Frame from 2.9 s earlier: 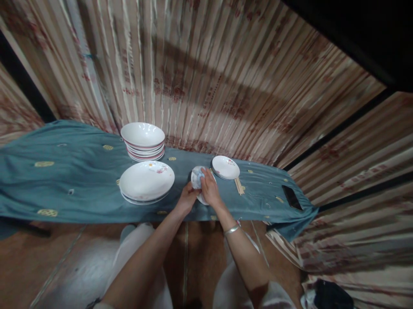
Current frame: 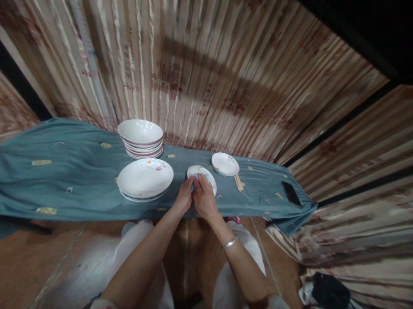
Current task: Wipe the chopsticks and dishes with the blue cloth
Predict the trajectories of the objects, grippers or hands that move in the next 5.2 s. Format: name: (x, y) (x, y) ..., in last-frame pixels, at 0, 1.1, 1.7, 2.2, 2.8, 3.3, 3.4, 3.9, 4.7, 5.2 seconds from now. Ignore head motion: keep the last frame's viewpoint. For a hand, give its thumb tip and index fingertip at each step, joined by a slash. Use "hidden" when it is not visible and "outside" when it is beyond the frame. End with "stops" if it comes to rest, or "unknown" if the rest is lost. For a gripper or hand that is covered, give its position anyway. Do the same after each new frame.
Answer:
light blue cloth: (194, 183) hidden (201, 171) (210, 177) (212, 188) (205, 198) (202, 198) (195, 181) (187, 169) (201, 168)
left hand: (193, 178)/(196, 178) (201, 189)/(198, 180) stops

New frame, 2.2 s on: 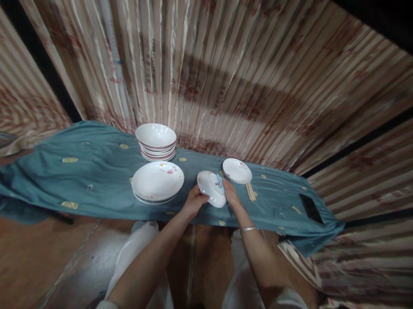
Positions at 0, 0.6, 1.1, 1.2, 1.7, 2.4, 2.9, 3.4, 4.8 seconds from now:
light blue cloth: (220, 183) (222, 194) (215, 204) (212, 205) (205, 186) (197, 173) (212, 173) (220, 185) (208, 184)
left hand: (211, 197)/(209, 187) (211, 198)/(210, 188) (211, 199)/(209, 189) (211, 198)/(209, 190) (208, 199)/(209, 188) (210, 198)/(208, 188) (211, 198)/(209, 188) (211, 198)/(209, 188) (208, 188)/(208, 190)
right hand: (223, 180)/(219, 179) (226, 197)/(228, 189) (215, 208)/(223, 198) (214, 209)/(220, 197) (209, 194)/(207, 181) (201, 170)/(197, 173) (215, 171)/(209, 172) (224, 180)/(220, 179) (208, 186)/(210, 175)

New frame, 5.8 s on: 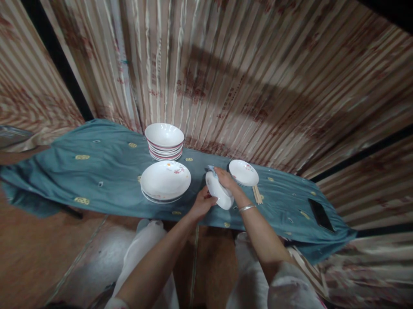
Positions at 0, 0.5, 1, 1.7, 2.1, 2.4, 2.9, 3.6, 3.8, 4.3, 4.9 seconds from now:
small white dish with red flowers: (219, 190) (220, 190) (219, 190) (218, 189) (217, 190) (221, 189) (226, 188) (224, 187) (225, 188) (227, 194) (227, 196)
light blue cloth: (212, 170) (226, 178) (227, 186) (217, 188) (216, 181) (226, 185) (228, 193) (232, 209) (238, 208) (250, 202) (232, 192)
left hand: (219, 200)/(217, 188) (219, 200)/(217, 188) (219, 201)/(217, 188) (221, 200)/(218, 189) (218, 200)/(216, 188) (221, 199)/(219, 187) (230, 205)/(229, 195) (219, 210)/(229, 204) (216, 211)/(229, 205) (214, 213)/(226, 210) (214, 208)/(222, 193)
right hand: (215, 168)/(210, 170) (225, 175)/(221, 176) (229, 186)/(229, 182) (219, 190)/(218, 180) (218, 180)/(217, 175) (227, 180)/(226, 176) unknown

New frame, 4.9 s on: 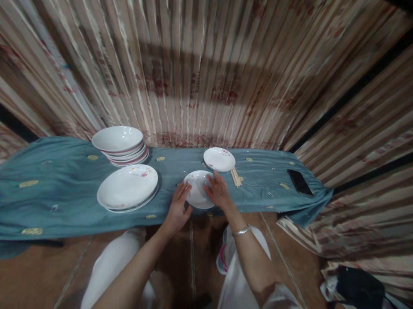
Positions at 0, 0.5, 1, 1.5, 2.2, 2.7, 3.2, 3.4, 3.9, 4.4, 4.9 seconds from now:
light blue cloth: (206, 183) (211, 180) (194, 175) (182, 183) (196, 207) (212, 197) (213, 177) (207, 176) (191, 183) (197, 201) (222, 204)
left hand: (188, 204)/(193, 188) (190, 200)/(186, 186) (189, 200)/(187, 187) (174, 187)/(185, 188) (183, 191)/(186, 189) (189, 196)/(184, 187) (189, 197)/(186, 186) (189, 197)/(186, 187) (189, 198)/(186, 186) (188, 194)/(185, 186) (191, 195)/(185, 187)
right hand: (206, 186)/(208, 176) (213, 183)/(209, 183) (196, 178)/(193, 170) (187, 189)/(178, 182) (202, 208)/(190, 206) (216, 199)/(210, 202) (210, 183)/(206, 183) (205, 182)/(200, 178) (191, 189)/(184, 183) (200, 203)/(193, 205) (225, 198)/(230, 204)

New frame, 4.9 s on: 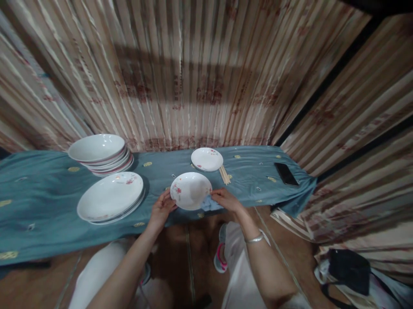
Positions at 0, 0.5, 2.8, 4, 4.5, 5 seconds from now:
small white dish with red flowers: (191, 191) (192, 190) (208, 156) (206, 159) stops
light blue cloth: (210, 204) (212, 212) (212, 177) (148, 211) (146, 212) (151, 212)
left hand: (178, 199)/(172, 191) (179, 198)/(173, 191) (198, 164)/(190, 158) (92, 204)/(71, 198) (97, 215)/(89, 202) (95, 211)/(72, 197)
right hand: (212, 197)/(217, 203) (208, 198)/(204, 199) (216, 167)/(214, 161) (143, 195)/(144, 181) (139, 196)/(137, 182) (145, 192)/(144, 178)

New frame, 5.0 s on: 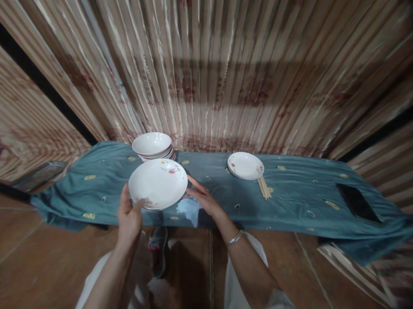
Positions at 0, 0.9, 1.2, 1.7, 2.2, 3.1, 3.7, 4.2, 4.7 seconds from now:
light blue cloth: (189, 209) (238, 213) (239, 214) (225, 192) (217, 189) (207, 176) (193, 188) (207, 208) (224, 203)
white plate with yellow and pink flowers: (158, 184) (212, 189) (213, 190) stops
left hand: (146, 197)/(132, 181) (202, 197)/(191, 184) (202, 199)/(194, 185) (203, 201)/(196, 185) unknown
right hand: (187, 189)/(185, 175) (235, 193)/(232, 185) (235, 195)/(231, 189) (231, 186)/(227, 178) (223, 193)/(221, 183) (208, 186)/(207, 174) (200, 195)/(192, 186) (212, 207)/(204, 207) (227, 200)/(223, 203)

